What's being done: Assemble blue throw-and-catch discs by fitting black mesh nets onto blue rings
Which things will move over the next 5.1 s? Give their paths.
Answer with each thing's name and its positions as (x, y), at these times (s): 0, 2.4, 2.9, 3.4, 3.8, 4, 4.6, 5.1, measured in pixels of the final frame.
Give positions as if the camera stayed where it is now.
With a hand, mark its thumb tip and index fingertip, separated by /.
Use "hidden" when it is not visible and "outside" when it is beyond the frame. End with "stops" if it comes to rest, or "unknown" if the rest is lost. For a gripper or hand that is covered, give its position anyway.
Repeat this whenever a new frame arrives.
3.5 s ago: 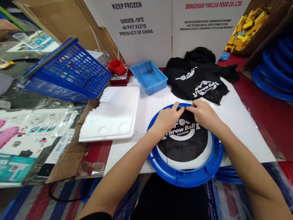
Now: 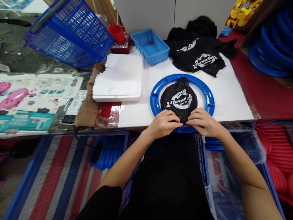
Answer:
blue plastic ring: (182, 103) (189, 114) (188, 114) (188, 114) (188, 121) (185, 121) stops
black Throw Ball mesh net: (179, 101) (186, 107) (186, 107) (186, 108) (186, 111) (185, 109) stops
left hand: (179, 124)/(182, 126) (183, 87)/(182, 89) (184, 89)/(183, 90) (184, 96)/(183, 92) (183, 97)/(182, 96) (182, 94)/(180, 93) (184, 87)/(184, 88) (184, 86)/(184, 88)

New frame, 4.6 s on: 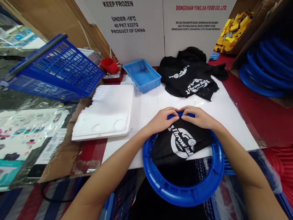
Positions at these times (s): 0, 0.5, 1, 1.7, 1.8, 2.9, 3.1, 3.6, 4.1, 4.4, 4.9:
blue plastic ring: (183, 158) (182, 159) (180, 157) (188, 125) (188, 123) (173, 156) stops
black Throw Ball mesh net: (180, 142) (180, 142) (178, 141) (184, 121) (184, 119) (172, 151) (171, 149) stops
left hand: (178, 118)/(179, 119) (178, 117)/(178, 119) (177, 115)/(177, 118) (164, 114)/(162, 115) (164, 116)/(157, 122) (179, 122)/(179, 121) (177, 117)/(178, 118) (176, 114)/(175, 116) stops
right hand: (182, 117)/(183, 119) (182, 116)/(184, 118) (181, 115)/(184, 117) (205, 99)/(204, 99) (205, 101)/(205, 100) (181, 121)/(182, 121) (181, 118)/(181, 119) (180, 115)/(181, 118) (181, 115)/(182, 117) (181, 115)/(182, 117) (188, 108)/(186, 111)

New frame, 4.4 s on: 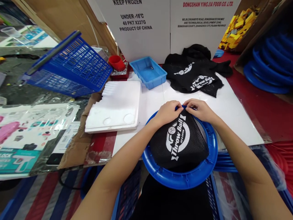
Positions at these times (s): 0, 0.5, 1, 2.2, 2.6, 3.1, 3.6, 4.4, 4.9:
blue plastic ring: (179, 148) (180, 147) (180, 147) (190, 151) (189, 151) stops
black Throw Ball mesh net: (179, 140) (178, 141) (179, 142) (186, 143) (186, 142) stops
left hand: (182, 108)/(181, 110) (182, 110)/(182, 110) (178, 126)/(175, 118) (173, 115)/(172, 116) (172, 114)/(171, 116) (173, 113)/(171, 116) (173, 114)/(171, 116) (178, 111)/(177, 113) (178, 110)/(177, 113)
right hand: (187, 109)/(188, 112) (194, 102)/(191, 106) (200, 99)/(196, 94) (190, 114)/(189, 114) (190, 110)/(188, 114) (190, 110)/(188, 113) (190, 111)/(189, 114) (186, 111)/(187, 113) (186, 110)/(186, 112)

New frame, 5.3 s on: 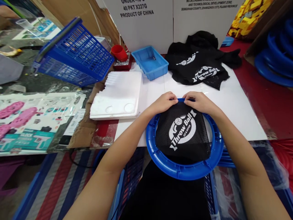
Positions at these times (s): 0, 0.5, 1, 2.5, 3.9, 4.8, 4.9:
blue plastic ring: (185, 139) (185, 139) (185, 140) (186, 137) (182, 126) stops
black Throw Ball mesh net: (182, 131) (182, 131) (182, 131) (185, 130) (179, 122) stops
left hand: (178, 101)/(176, 104) (179, 101)/(176, 104) (178, 101)/(177, 103) (182, 105)/(184, 103) (172, 100)/(171, 99) (170, 94)/(170, 92) (170, 94)/(170, 93)
right hand: (186, 102)/(185, 104) (186, 102)/(185, 104) (185, 103)/(186, 104) (189, 102)/(188, 104) (196, 100)/(198, 101) (198, 96)/(198, 99) (198, 96)/(198, 99)

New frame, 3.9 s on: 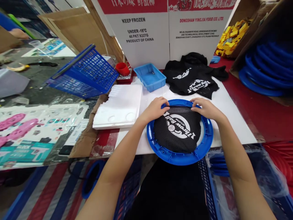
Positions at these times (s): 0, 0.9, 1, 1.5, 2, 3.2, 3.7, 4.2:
blue plastic ring: (180, 132) (180, 131) (180, 132) (179, 131) (180, 132) (181, 136) (183, 140) (181, 140)
black Throw Ball mesh net: (177, 128) (177, 127) (177, 127) (177, 128) (177, 128) (178, 132) stops
left hand: (170, 108)/(169, 108) (169, 103)/(169, 102) (168, 103)/(169, 102) (166, 104)/(169, 105) (165, 104)/(168, 106) (175, 111)/(175, 110) (172, 108)/(174, 108) (171, 107)/(174, 106)
right hand: (191, 108)/(193, 109) (193, 105)/(194, 107) (193, 105)/(194, 107) (193, 105)/(194, 108) (194, 106)/(194, 108) (187, 114)/(183, 110) (188, 106)/(187, 108) (189, 107)/(188, 109)

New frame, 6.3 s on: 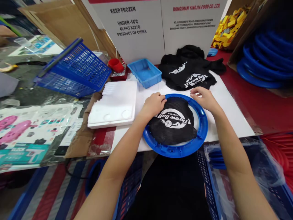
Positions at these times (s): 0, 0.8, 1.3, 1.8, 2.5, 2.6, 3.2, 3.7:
blue plastic ring: (175, 125) (178, 126) (179, 130) (180, 136) (184, 130) stops
black Throw Ball mesh net: (172, 122) (177, 123) (176, 128) (178, 133) (183, 126) stops
left hand: (166, 100)/(165, 102) (172, 106)/(175, 103) (171, 110)/(167, 108) (176, 123)/(170, 116) (167, 106)/(168, 107) (168, 105)/(168, 106) stops
right hand: (190, 95)/(190, 95) (186, 109)/(189, 109) (187, 114)/(190, 112) (188, 116)/(193, 114) (191, 101)/(191, 102) (192, 100)/(192, 101) stops

